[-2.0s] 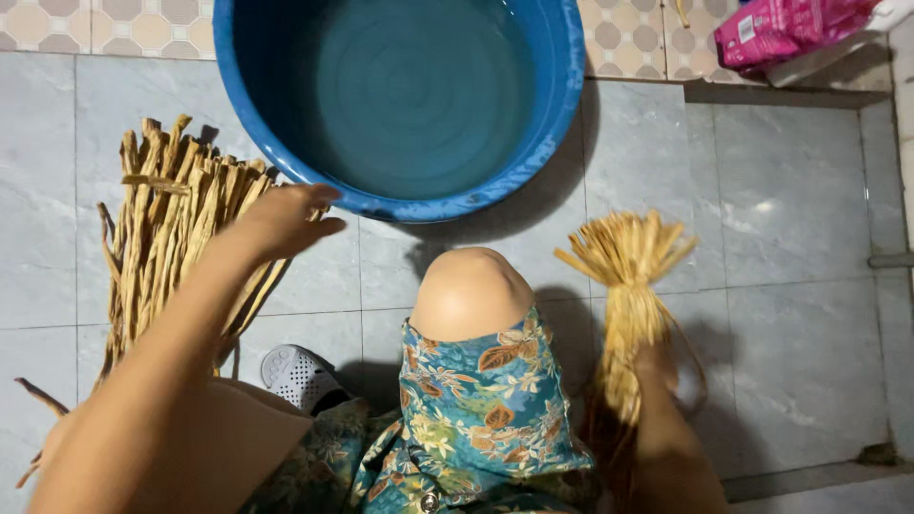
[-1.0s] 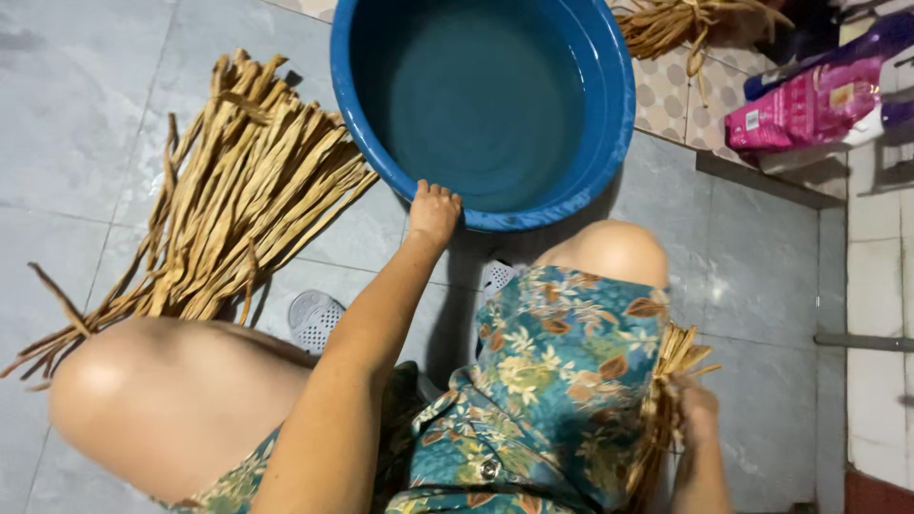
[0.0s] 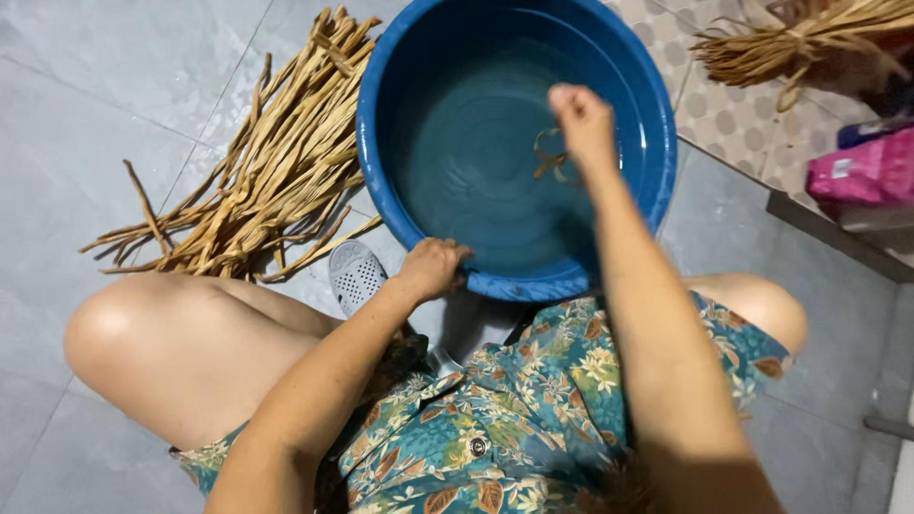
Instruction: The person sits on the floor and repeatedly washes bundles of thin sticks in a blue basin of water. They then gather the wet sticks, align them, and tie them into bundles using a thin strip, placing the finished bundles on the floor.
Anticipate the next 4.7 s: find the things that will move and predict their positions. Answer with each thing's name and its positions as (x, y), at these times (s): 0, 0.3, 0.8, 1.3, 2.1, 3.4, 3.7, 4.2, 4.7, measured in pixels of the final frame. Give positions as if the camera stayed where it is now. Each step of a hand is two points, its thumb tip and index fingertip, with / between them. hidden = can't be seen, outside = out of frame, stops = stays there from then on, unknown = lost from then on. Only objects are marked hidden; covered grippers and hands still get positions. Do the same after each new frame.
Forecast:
thin tying strip: (550, 154) (545, 216) (500, 238) (509, 197) (505, 152) hidden (734, 237) (675, 256) (675, 256)
left hand: (458, 276)/(463, 256) (464, 261)/(468, 239) (467, 219)/(460, 182) (463, 194)/(455, 197) (491, 232)/(486, 237) (469, 156)/(471, 145) (351, 49)/(357, 25) (240, 174)/(221, 160) (252, 166)/(201, 132)
right hand: (550, 92)/(548, 92) (497, 240)/(500, 232) (457, 204)/(455, 211) (542, 190)/(533, 191) (502, 186)/(496, 192) outside/(913, 129) (715, 265)/(714, 263) (725, 256)/(718, 252) (597, 192)/(588, 168)

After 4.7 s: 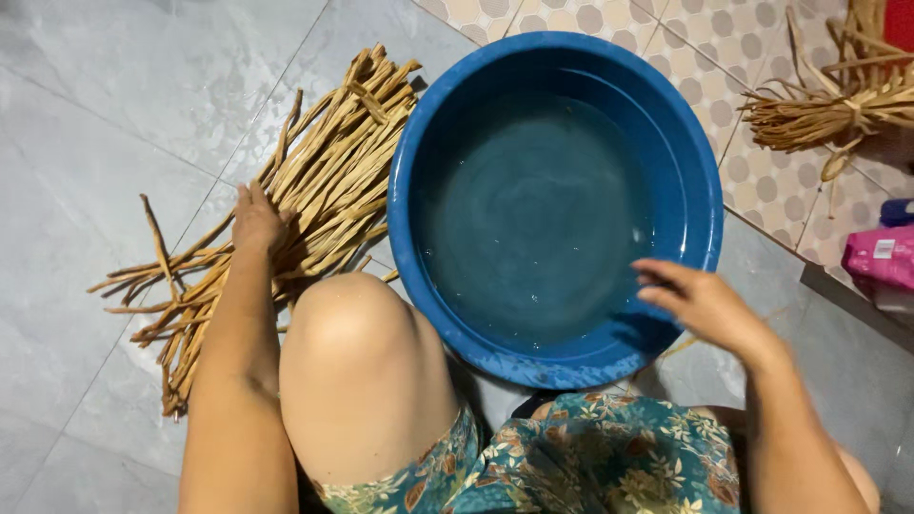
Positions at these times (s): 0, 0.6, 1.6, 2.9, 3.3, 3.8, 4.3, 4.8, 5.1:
bunch of long thin sticks: (278, 214) (253, 216) (465, 251) (551, 190) (546, 190) (567, 196) (567, 198) (556, 203) (554, 206)
left hand: (299, 208)/(254, 172) (270, 216)/(258, 213) (470, 268)/(495, 237) (461, 284)/(466, 243) (398, 158)/(381, 108) (360, 129)/(356, 127) (465, 205)/(469, 208) (505, 247)/(502, 253) (500, 268)/(495, 261)
right hand: (652, 292)/(643, 262) (627, 268)/(616, 243) (519, 274)/(554, 206) (508, 274)/(526, 256) (508, 284)/(522, 267) (536, 277)/(539, 272) (518, 271)/(537, 261) (516, 271)/(521, 264) (525, 270)/(526, 263)

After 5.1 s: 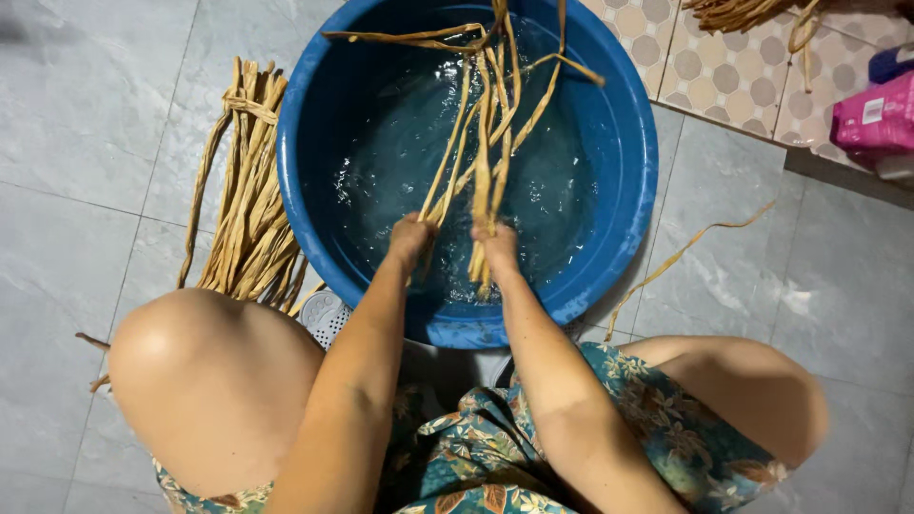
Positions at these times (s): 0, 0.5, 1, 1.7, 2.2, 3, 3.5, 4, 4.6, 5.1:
bunch of long thin sticks: (481, 150) (477, 150) (480, 155) (489, 155) (411, 167) (440, 177) (421, 157) (429, 182) (386, 166) (434, 204)
left hand: (441, 226)/(438, 220) (426, 245)/(419, 247) (435, 245)/(426, 252) (463, 230)/(459, 241) (309, 204)/(310, 211) (359, 221)/(356, 228) (345, 198)/(345, 204) (327, 216)/(327, 212) (282, 180)/(284, 199) (351, 240)/(357, 234)
right hand: (467, 222)/(469, 215) (477, 220)/(478, 220) (454, 237)/(461, 230) (480, 187)/(468, 204) (595, 163)/(571, 166) (527, 158)/(526, 179) (485, 157)/(460, 174) (534, 153)/(525, 174) (534, 154)/(528, 142) (478, 166)/(468, 182)

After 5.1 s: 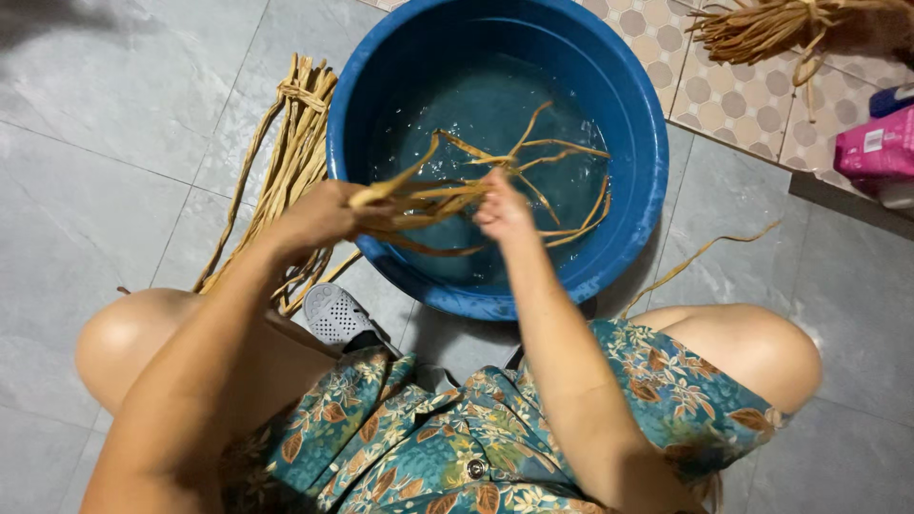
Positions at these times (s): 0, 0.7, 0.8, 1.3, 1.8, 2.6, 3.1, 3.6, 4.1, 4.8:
bunch of long thin sticks: (457, 193) (433, 178) (439, 177) (428, 197) (416, 183) (390, 161) (448, 201) (409, 189) (415, 163) (428, 176)
left hand: (382, 212)/(386, 210) (387, 209)/(377, 195) (397, 227)/(389, 207) (331, 205)/(332, 196) (341, 213)/(357, 180) (293, 184)/(282, 143) (395, 253)/(397, 236) (304, 180)/(311, 179) (322, 148)/(316, 192) (334, 185)/(341, 196)
right hand: (499, 164)/(488, 179) (463, 150)/(443, 172) (432, 166)/(421, 191) (569, 168)/(552, 179) (489, 162)/(476, 168) (556, 154)/(547, 150) (432, 176)/(419, 192) (570, 164)/(557, 169) (458, 187)/(447, 195) (542, 182)/(541, 184)

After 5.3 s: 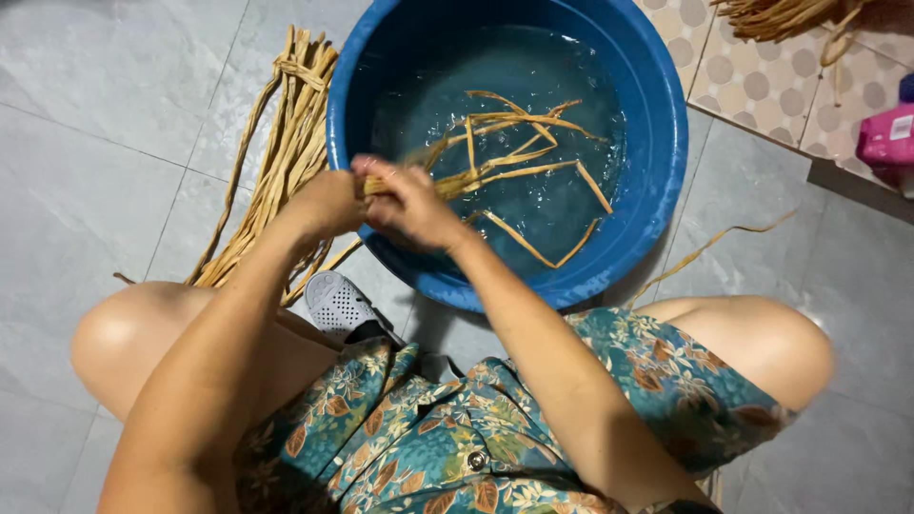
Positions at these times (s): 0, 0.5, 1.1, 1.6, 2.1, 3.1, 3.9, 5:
bunch of long thin sticks: (464, 174) (451, 206) (520, 168) (485, 183) (421, 199) (410, 208) (442, 237) (448, 236)
left hand: (371, 211)/(363, 204) (330, 194)/(334, 187) (360, 117)/(342, 68) (415, 209)/(405, 196) (424, 175)/(430, 173) (407, 166)/(414, 182) (441, 227)/(445, 216) (425, 226)/(427, 215)
right hand: (386, 205)/(383, 158) (494, 217)/(493, 189) (526, 202)/(533, 183) (454, 232)/(458, 236) (402, 229)/(405, 229) (549, 157)/(540, 161) (534, 191)/(532, 188) (548, 173)/(539, 182)

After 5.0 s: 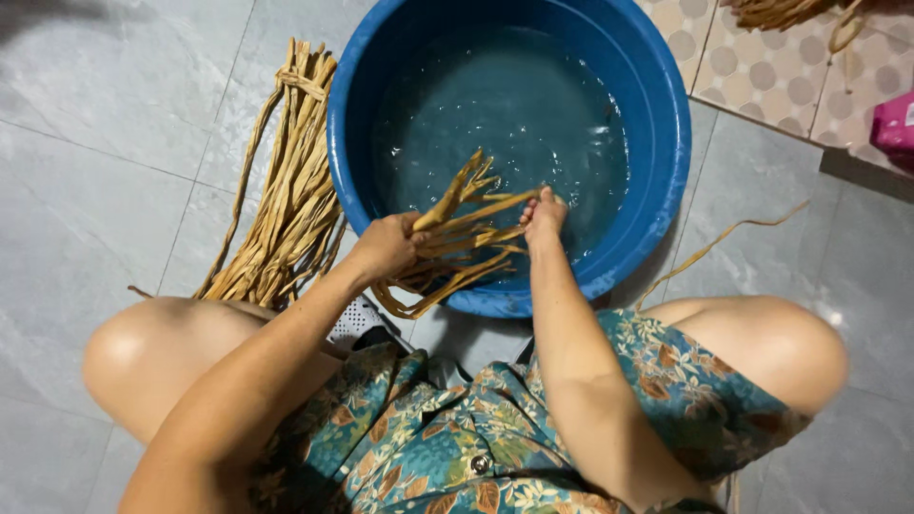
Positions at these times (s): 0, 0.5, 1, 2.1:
bunch of long thin sticks: (450, 240) (447, 237) (455, 261) (417, 238)
left hand: (426, 230)/(427, 219) (444, 247)/(433, 249) (448, 274)/(443, 271) (396, 213)/(387, 212)
right hand: (550, 172)/(541, 182) (449, 187)/(431, 198) (553, 178)/(542, 176) (556, 166)/(560, 170)

